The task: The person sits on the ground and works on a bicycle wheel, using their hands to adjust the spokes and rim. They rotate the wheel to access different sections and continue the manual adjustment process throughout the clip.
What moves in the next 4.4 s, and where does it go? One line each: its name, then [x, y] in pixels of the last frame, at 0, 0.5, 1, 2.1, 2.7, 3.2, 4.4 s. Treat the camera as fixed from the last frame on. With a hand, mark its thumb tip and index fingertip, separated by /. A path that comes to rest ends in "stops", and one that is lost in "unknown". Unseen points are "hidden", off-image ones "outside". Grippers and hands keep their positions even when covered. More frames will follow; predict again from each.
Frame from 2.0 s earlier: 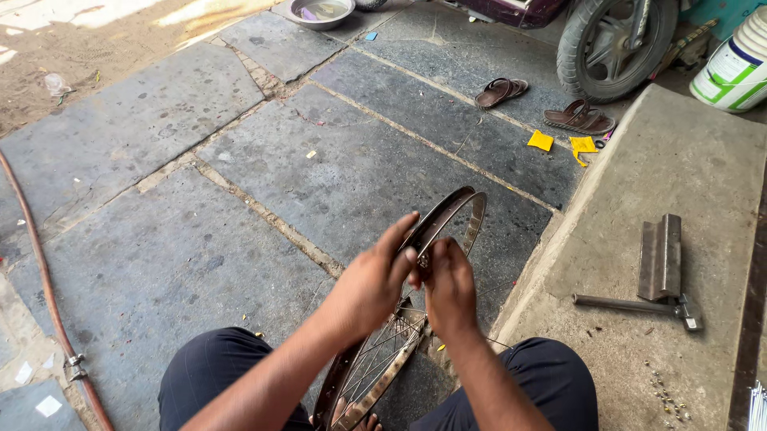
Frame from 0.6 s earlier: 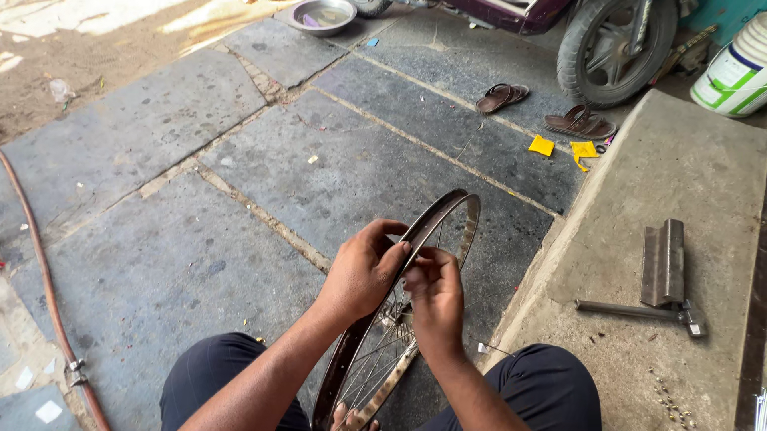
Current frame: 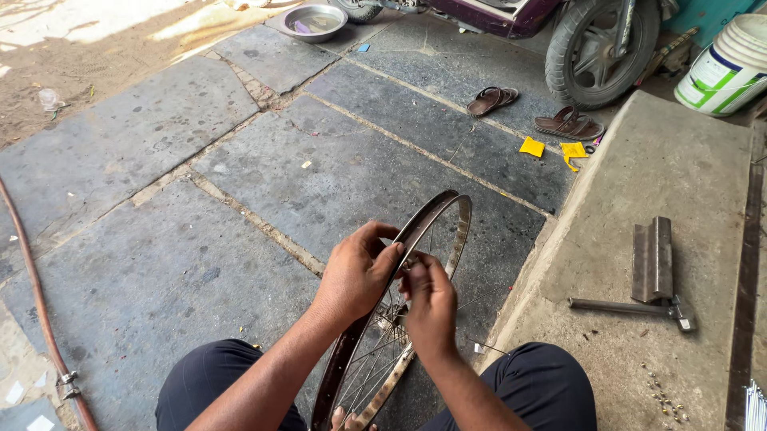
right hand: [415, 262]/[401, 256] [413, 260]/[399, 256] [411, 254]/[399, 252] [399, 264]/[403, 247] [411, 258]/[399, 255] [408, 271]/[406, 256] [419, 249]/[411, 248]

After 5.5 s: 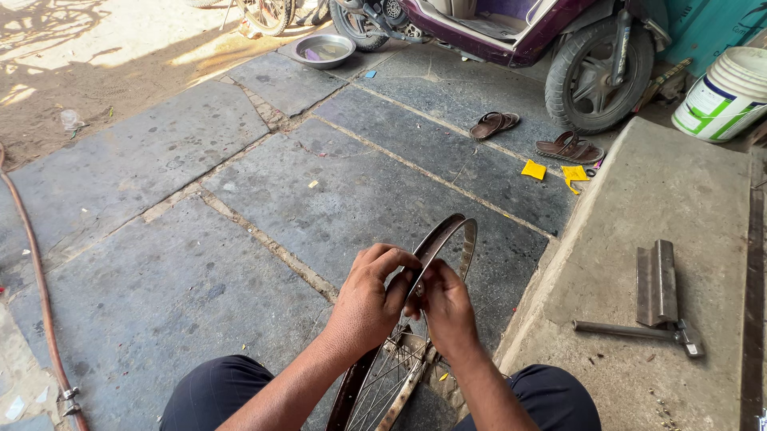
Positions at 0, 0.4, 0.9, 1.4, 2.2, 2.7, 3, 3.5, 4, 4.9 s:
small round metal spoke wrench: [422, 285] [422, 298] [420, 300] [429, 296] [442, 288] [447, 287] [453, 285] [525, 237] [493, 264] [424, 292]
left hand: [405, 278]/[414, 269] [413, 279]/[399, 274] [368, 281]/[351, 285] [469, 342]/[530, 296] [489, 316]/[502, 306] [485, 312]/[488, 304] [510, 350]/[478, 283] [417, 300]/[408, 278] [438, 244]/[426, 242] [423, 260]/[426, 252]
right hand: [429, 268]/[413, 277] [417, 300]/[411, 307] [419, 302]/[409, 301] [428, 296]/[420, 289] [443, 292]/[431, 292] [448, 290]/[436, 292] [455, 284]/[442, 288] [536, 238]/[522, 237] [497, 262]/[486, 265] [409, 291]/[417, 287]

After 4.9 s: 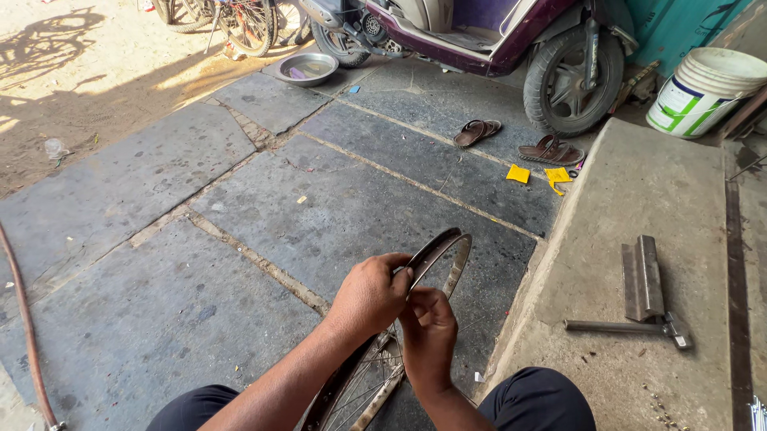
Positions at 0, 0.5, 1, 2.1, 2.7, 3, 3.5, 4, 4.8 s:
right hand: [396, 299]/[403, 295] [412, 290]/[402, 286] [392, 296]/[401, 279] [409, 276]/[398, 273] [411, 272]/[402, 275] [400, 293]/[403, 274] [405, 291]/[403, 278] [413, 287]/[398, 284] [411, 293]/[407, 279]

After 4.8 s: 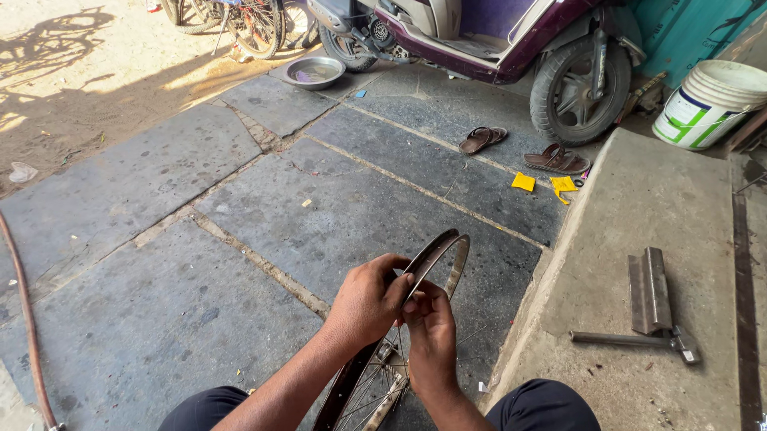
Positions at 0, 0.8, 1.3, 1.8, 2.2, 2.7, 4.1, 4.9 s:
left hand: [408, 280]/[410, 271] [408, 276]/[408, 262] [407, 277]/[408, 265] [405, 278]/[405, 267] [407, 276]/[407, 262] [408, 277]/[406, 264] [364, 283]/[348, 287] [424, 313]/[407, 300]
right hand: [415, 303]/[411, 288] [430, 288]/[416, 284] [432, 295]/[416, 289] [418, 299]/[412, 287] [432, 293]/[416, 289] [421, 298]/[416, 283] [415, 318]/[411, 311] [431, 296]/[420, 293]

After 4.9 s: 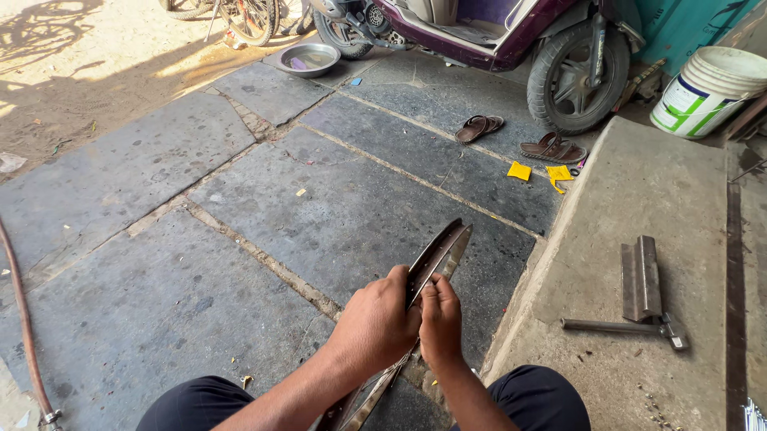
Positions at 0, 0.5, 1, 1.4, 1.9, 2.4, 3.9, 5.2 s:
small round metal spoke wrench: hidden [425, 289] [439, 268] [393, 283] [400, 277] [400, 275] [399, 268] [406, 270]
left hand: [420, 300]/[404, 288] [396, 251]/[398, 250] [398, 259]/[397, 254] [394, 250]/[394, 244] [398, 253]/[396, 247] [397, 252]/[398, 246] [393, 245]/[393, 241] [399, 245]/[400, 242]
right hand: [428, 284]/[417, 280] [431, 287]/[416, 284] [445, 269]/[433, 267] [395, 295]/[394, 275] [387, 278]/[401, 274] [414, 268]/[398, 273] [385, 273]/[394, 278] [394, 278]/[411, 269]

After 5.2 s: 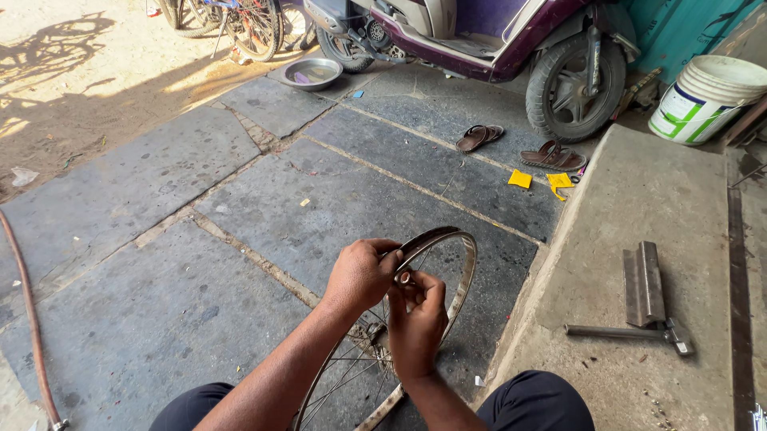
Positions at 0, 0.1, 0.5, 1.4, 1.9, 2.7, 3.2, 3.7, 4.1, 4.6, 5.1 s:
bicycle wheel with bare metal rim: [382, 340] [382, 340] [381, 343] [391, 357] [405, 357] [392, 335] [410, 342] [381, 354] [371, 348] stops
small round metal spoke wrench: [405, 278] [405, 278] [406, 277] [419, 314] [415, 349] [400, 294] [434, 280] [395, 284] [375, 285] [376, 277] [375, 272]
left hand: [397, 253]/[399, 250] [398, 253]/[399, 249] [405, 254]/[397, 251] [422, 280]/[422, 281] [419, 324]/[427, 314] [394, 271]/[396, 266] [396, 294]/[402, 278] [390, 264]/[390, 254] [369, 263]/[368, 254] [369, 258]/[367, 250] [364, 250]/[367, 253]
right hand: [393, 285]/[410, 277] [393, 283]/[411, 276] [409, 276]/[398, 279] [426, 292]/[415, 307] [420, 328]/[414, 357] [400, 291]/[391, 291] [427, 278]/[425, 277] [393, 287]/[398, 281] [369, 293]/[376, 284] [376, 283]/[375, 275] [378, 262]/[371, 267]

